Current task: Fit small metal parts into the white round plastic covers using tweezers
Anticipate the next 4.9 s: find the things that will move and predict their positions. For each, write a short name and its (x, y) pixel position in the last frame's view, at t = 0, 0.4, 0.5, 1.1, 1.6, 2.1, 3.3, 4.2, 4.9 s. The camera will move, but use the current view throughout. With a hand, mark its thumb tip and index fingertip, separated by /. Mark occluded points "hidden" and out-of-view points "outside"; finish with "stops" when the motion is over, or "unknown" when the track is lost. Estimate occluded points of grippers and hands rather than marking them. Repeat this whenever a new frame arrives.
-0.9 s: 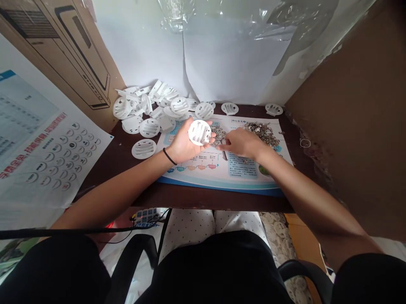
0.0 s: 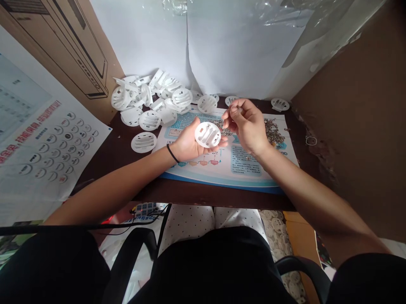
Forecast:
white round slotted plastic cover: (207, 134) (208, 137) (209, 138) (209, 139) (208, 140) (208, 139) (211, 142) (210, 139) (209, 139)
dark metal tweezers: (233, 115) (228, 120) (226, 122) (218, 127) (217, 126) (217, 123) hidden (224, 123) (221, 127)
left hand: (197, 117)/(225, 129) (200, 118)/(226, 136) (200, 120)/(226, 138) (203, 122)/(226, 136) (205, 126)/(218, 139) (211, 129)/(220, 141) (203, 124)/(226, 142) (215, 145)/(216, 143) (213, 147)/(214, 143)
right hand: (232, 100)/(225, 107) (223, 116)/(213, 109) (221, 119)/(210, 112) (215, 123)/(213, 122) (211, 125)/(215, 131) (210, 127)/(211, 135) unknown

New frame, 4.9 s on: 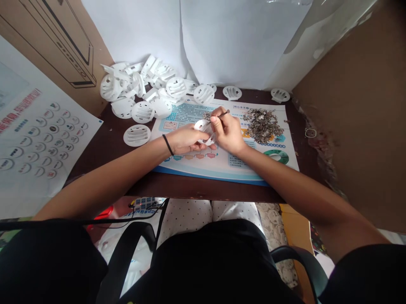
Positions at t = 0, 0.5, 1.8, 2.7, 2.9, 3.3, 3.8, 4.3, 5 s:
white round slotted plastic cover: (205, 132) (205, 132) (202, 115) (199, 114) (201, 116) (202, 117) stops
dark metal tweezers: (218, 118) (218, 119) (229, 118) (245, 133) stops
small metal part: hidden hidden hidden hidden hidden hidden hidden (259, 106) (225, 114)
left hand: (209, 140)/(210, 136) (213, 142)/(213, 135) (207, 123)/(211, 116) (203, 112)/(210, 116) (203, 115)/(211, 118) (204, 113)/(213, 119) (204, 114)/(214, 120) (204, 114)/(214, 120) (197, 103)/(218, 122)
right hand: (212, 115)/(210, 123) (208, 114)/(207, 125) (230, 119)/(225, 124) (262, 112)/(261, 112) (252, 111)/(253, 109) (254, 112)/(254, 112) (253, 114)/(250, 118) (253, 112)/(254, 112) (223, 109)/(226, 111)

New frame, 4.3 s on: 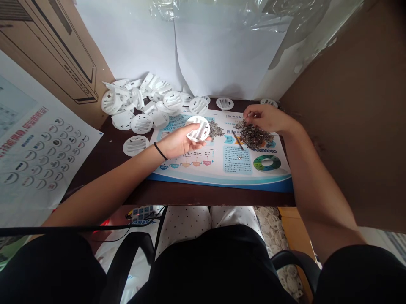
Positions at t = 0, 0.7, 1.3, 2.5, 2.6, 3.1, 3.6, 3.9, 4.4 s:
small metal part: (250, 116) (218, 124) (213, 128) (212, 122) (211, 122) (210, 124) stops
left hand: (199, 125)/(209, 129) (193, 115)/(212, 131) (193, 116)/(213, 129) (196, 113)/(213, 131) (196, 114)/(212, 133) (199, 113)/(211, 136) stops
right hand: (245, 121)/(245, 122) (216, 121)/(219, 122) (213, 129)/(220, 123) (213, 123)/(213, 125) (213, 123)/(213, 125) (212, 125)/(213, 127) (212, 126)/(212, 128) (209, 129)/(211, 130) (202, 127)/(211, 128)

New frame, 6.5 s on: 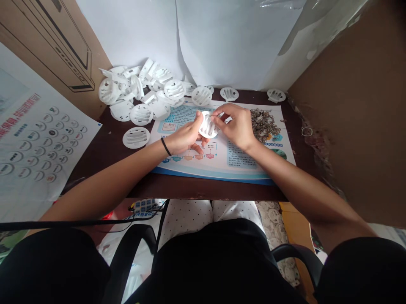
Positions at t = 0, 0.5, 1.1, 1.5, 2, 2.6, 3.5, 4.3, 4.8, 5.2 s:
left hand: (205, 104)/(213, 132) (205, 105)/(215, 136) (204, 105)/(214, 130) (205, 108)/(213, 133) (207, 109)/(212, 138) (213, 117)/(211, 129) (213, 121)/(209, 120) (200, 99)/(216, 116) (196, 97)/(215, 115) (197, 98)/(214, 113)
right hand: (213, 117)/(211, 118) (210, 117)/(213, 117) (210, 121)/(207, 119) (214, 124)/(210, 122) (215, 125)/(213, 126) (218, 120)/(217, 121) (214, 114)/(211, 117) (211, 111)/(217, 115) (209, 113)/(217, 116) (206, 116)/(217, 118)

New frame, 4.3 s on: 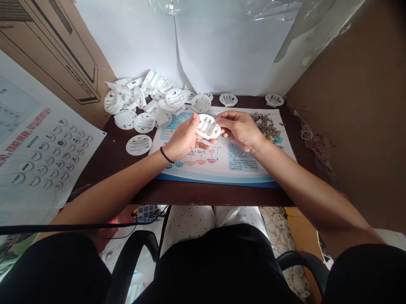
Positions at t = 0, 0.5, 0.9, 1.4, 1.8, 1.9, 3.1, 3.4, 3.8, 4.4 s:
white round slotted plastic cover: (208, 127) (208, 124) (206, 126) (207, 125) (190, 116) (193, 118) (201, 135) stops
dark metal tweezers: hidden hidden hidden hidden (245, 140) (245, 139) (220, 126) (216, 127) stops
left hand: (199, 107)/(215, 123) (195, 105)/(214, 122) (196, 107)/(214, 120) (199, 108)/(211, 116) (183, 101)/(197, 108) (186, 103)/(200, 110) (204, 139)/(209, 137) stops
right hand: (210, 118)/(216, 122) (208, 121)/(216, 123) (204, 123)/(216, 125) (210, 119)/(217, 126) (236, 128)/(244, 131) (236, 132)/(245, 133) (212, 119)/(213, 128) (208, 122)/(214, 132) (208, 125)/(213, 133) (206, 126)/(213, 133)

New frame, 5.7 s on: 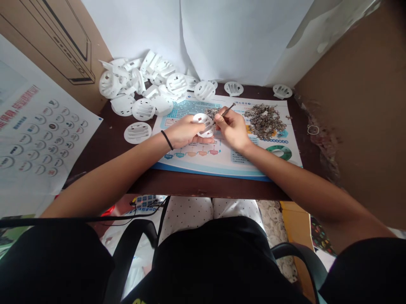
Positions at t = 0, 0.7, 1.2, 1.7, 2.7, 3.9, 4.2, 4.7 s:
white round slotted plastic cover: (203, 125) (203, 125) (204, 126) (205, 126) (203, 115) stops
dark metal tweezers: (220, 117) (216, 119) (221, 115) (225, 112) (227, 130) (231, 99) (232, 105) (230, 109)
left hand: (209, 130)/(210, 126) (209, 130)/(212, 126) (208, 131)/(213, 127) (209, 130)/(214, 125) (195, 103)/(202, 103) (195, 95)/(207, 100) (195, 99)/(208, 103) (198, 97)/(213, 100)
right hand: (212, 112)/(217, 123) (208, 118)/(214, 126) (212, 113)/(216, 122) (216, 109)/(217, 120) (213, 122)/(211, 119) (233, 96)/(220, 98) (234, 100)/(227, 98) (231, 107)/(218, 103)

